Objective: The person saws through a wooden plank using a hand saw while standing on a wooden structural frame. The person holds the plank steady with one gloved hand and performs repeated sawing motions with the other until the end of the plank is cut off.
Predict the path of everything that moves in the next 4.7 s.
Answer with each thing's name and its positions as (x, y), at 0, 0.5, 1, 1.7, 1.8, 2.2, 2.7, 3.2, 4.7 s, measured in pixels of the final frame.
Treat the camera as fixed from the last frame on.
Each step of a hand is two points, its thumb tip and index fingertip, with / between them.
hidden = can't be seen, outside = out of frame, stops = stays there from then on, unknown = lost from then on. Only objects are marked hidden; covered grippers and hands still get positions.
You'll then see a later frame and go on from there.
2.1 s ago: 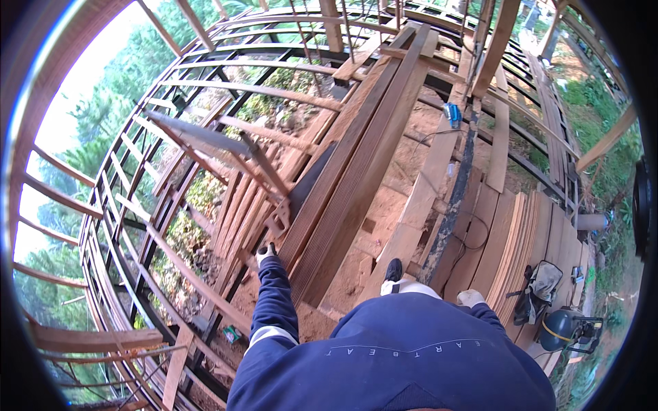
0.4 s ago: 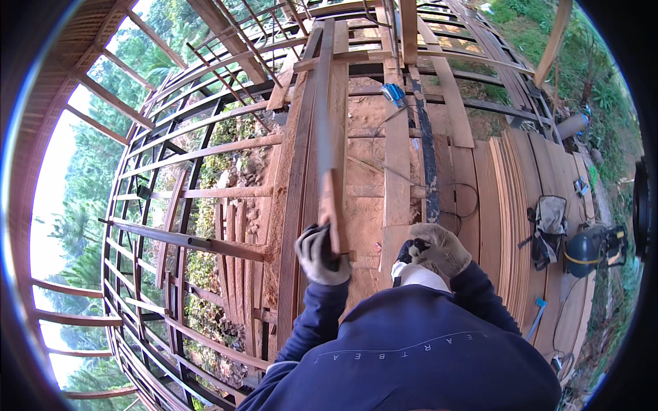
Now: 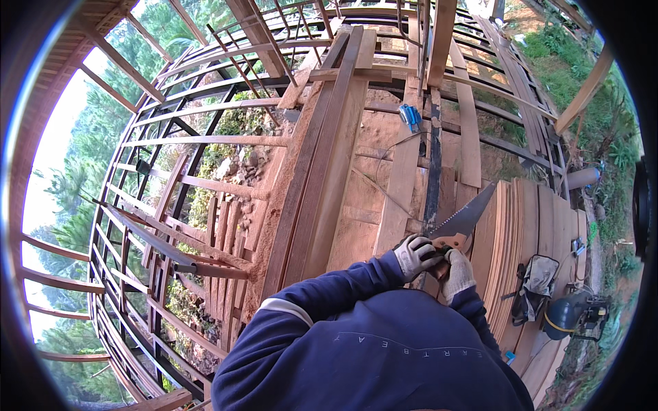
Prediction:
hand saw with wooden handle: (459, 224) (483, 174) (472, 156) (432, 70) (429, 69) (419, 81) (405, 81) (400, 79) (341, 51)
long grooved dark wooden plank: (322, 159) (328, 128) (332, 126) (325, 134) (325, 136) (337, 126) (343, 120) (342, 121) (333, 131)
left hand: (422, 273)/(441, 257) (330, 192)/(300, 178) (332, 192)/(305, 187) (355, 154)/(328, 160) (360, 156)/(334, 163) (333, 186)/(298, 186) (334, 189)/(309, 192) (337, 174)/(314, 174) (320, 142)/(316, 147)
right hand: (447, 252)/(443, 248) (473, 204)/(474, 200) (478, 185)/(479, 184) (449, 81)/(449, 81) (444, 77)/(445, 77) (440, 81)/(437, 81) (431, 71)/(427, 72) (424, 64)/(419, 65) (371, 47)/(361, 45)

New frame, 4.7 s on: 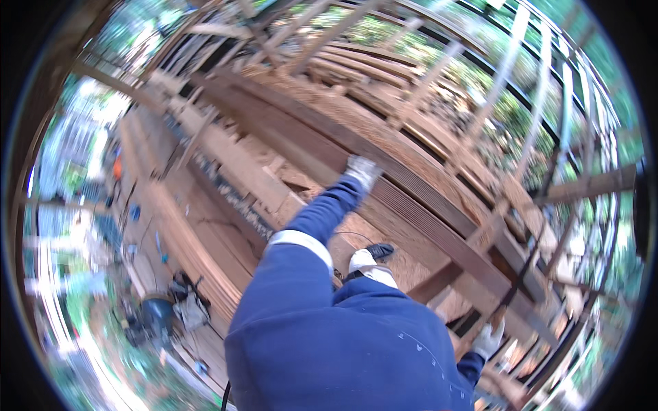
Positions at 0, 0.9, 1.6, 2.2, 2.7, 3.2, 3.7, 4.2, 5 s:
hand saw with wooden handle: (517, 283) (502, 330) (439, 368) (458, 383) (471, 338) (466, 336) (467, 338) (471, 334) (482, 320)
long grooved dark wooden plank: (396, 200) (423, 231) (439, 241) (439, 241) (440, 238) (444, 233) stops
short grooved wooden offcut: (463, 260) (463, 260) (450, 261) (450, 267) (488, 256) stops
left hand: (374, 172)/(375, 168) (409, 236)/(432, 209) (432, 287)/(419, 287) (410, 295)/(405, 285) (490, 264)/(490, 258) (492, 262)/(481, 258) stops
right hand: (488, 326)/(502, 314) (469, 356)/(481, 353) (397, 394)/(412, 393) outside (430, 383)/(449, 380) (429, 377)/(450, 369) (434, 380)/(456, 371) (441, 375)/(459, 365) (454, 355)/(474, 346)

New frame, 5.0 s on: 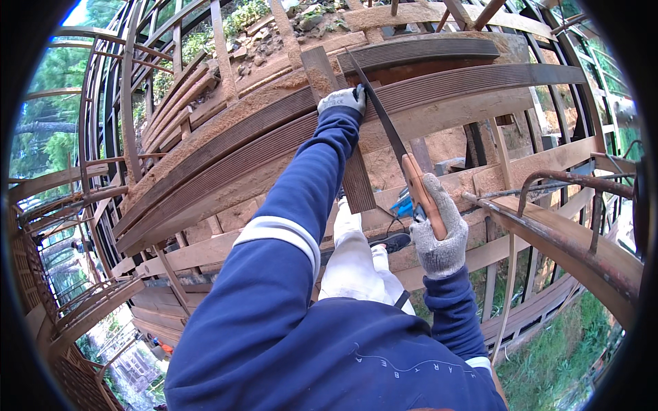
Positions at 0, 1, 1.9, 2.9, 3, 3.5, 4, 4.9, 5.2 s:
hand saw with wooden handle: (399, 147) (404, 170) (389, 128) (389, 131) (387, 124) (383, 117) (392, 138) (409, 179) (394, 143)
left hand: (362, 86)/(354, 97) (361, 86)/(353, 96) (360, 86)/(354, 94) (353, 94)/(343, 98) (352, 95)/(342, 98) (352, 94)/(341, 95) (353, 94)/(341, 96) (365, 95)/(337, 93) (366, 94)/(338, 92)
right hand: (422, 220)/(433, 184) (423, 254)/(440, 215) (417, 200)/(426, 163) (415, 207)/(427, 170) (412, 195)/(422, 160) (403, 185)/(416, 154) (409, 210)/(422, 176) (425, 254)/(437, 222) (411, 215)/(424, 182)

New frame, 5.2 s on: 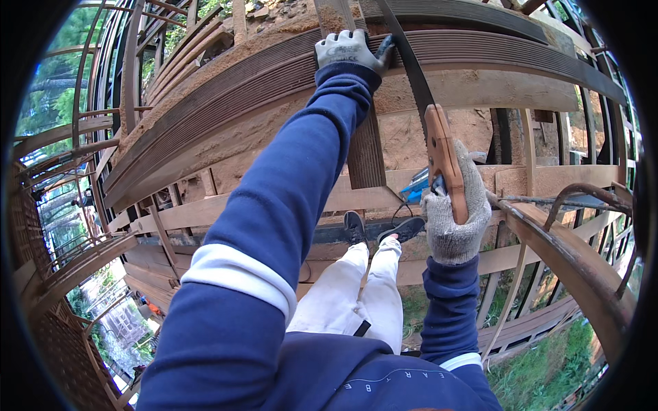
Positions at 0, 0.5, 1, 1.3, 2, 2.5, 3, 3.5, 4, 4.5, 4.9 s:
hand saw with wooden handle: (425, 101) (420, 90) (422, 93) (435, 146) (418, 85) (418, 79) (418, 91) (429, 117) (430, 136) (431, 140) (431, 149)
left hand: (392, 42)/(355, 38) (394, 43)/(355, 38) (393, 43)/(355, 38) (392, 46)/(356, 41) (394, 43)/(358, 39) (382, 39)/(359, 39) (382, 40)/(359, 40) (391, 41)/(362, 42) (391, 42)/(360, 44) (390, 41)/(359, 40) (379, 40)/(358, 41)
right hand: (435, 204)/(457, 162) (434, 195)/(452, 152) (439, 196)/(457, 154) (442, 254)/(464, 214) (429, 185)/(452, 143) (430, 179)/(450, 138) (434, 198)/(456, 156) (441, 226)/(461, 188) (439, 250)/(460, 210) (436, 250)/(460, 211) (436, 260)/(461, 221)

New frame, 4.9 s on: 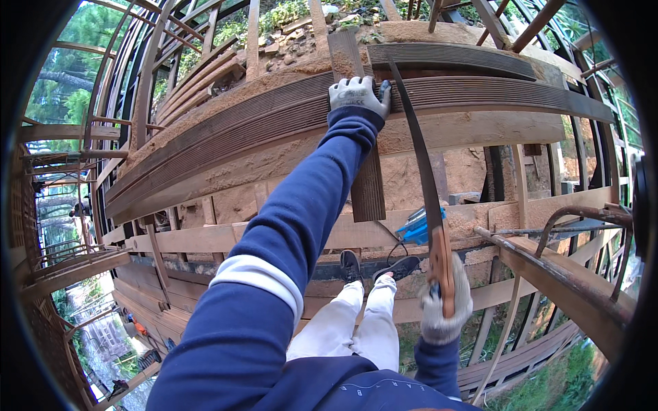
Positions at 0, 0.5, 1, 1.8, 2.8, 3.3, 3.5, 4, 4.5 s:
hand saw with wooden handle: (428, 185) (427, 174) (425, 170) (419, 147) (421, 176) (422, 188) (418, 132) stops
right hand: (431, 285)/(454, 249) (433, 267)/(453, 230) (428, 263)/(449, 230) (421, 240)/(444, 205) (423, 259)/(444, 223) (420, 277)/(442, 242) (419, 222)/(442, 187) stops

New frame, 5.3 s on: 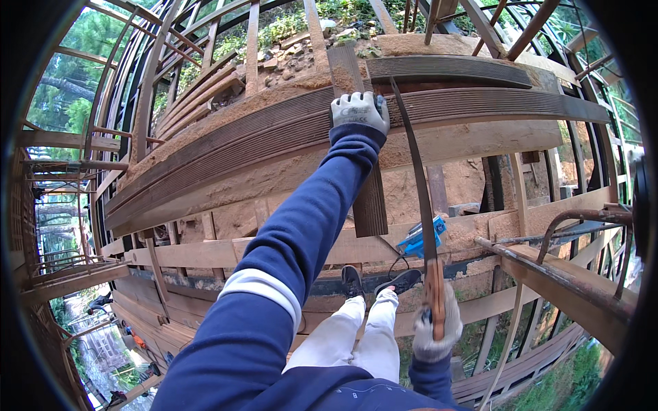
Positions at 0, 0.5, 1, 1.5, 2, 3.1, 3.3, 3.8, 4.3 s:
hand saw with wooden handle: (426, 211) (425, 210) (425, 208) (428, 223) (453, 237) (483, 225) (482, 226) (487, 227) (451, 175)
long grooved dark wooden plank: (320, 126) (319, 127) (320, 128) (317, 125) (318, 129) (303, 140) (329, 146) (309, 151) (303, 164)
left hand: (379, 100)/(367, 101) (381, 101)/(367, 102) (380, 101)/(368, 102) (375, 99)/(365, 100) (375, 104)/(366, 104) (343, 153)/(333, 121) (273, 164)/(270, 144) (274, 176)/(263, 149) (277, 189)/(258, 160)
right hand: (424, 307)/(445, 275) (422, 306)/(443, 276) (428, 308)/(449, 273) (434, 335)/(450, 307) (478, 362)/(469, 344) (454, 347)/(492, 310) (445, 338)/(489, 304) (438, 360)/(490, 329) (438, 300)/(481, 258)

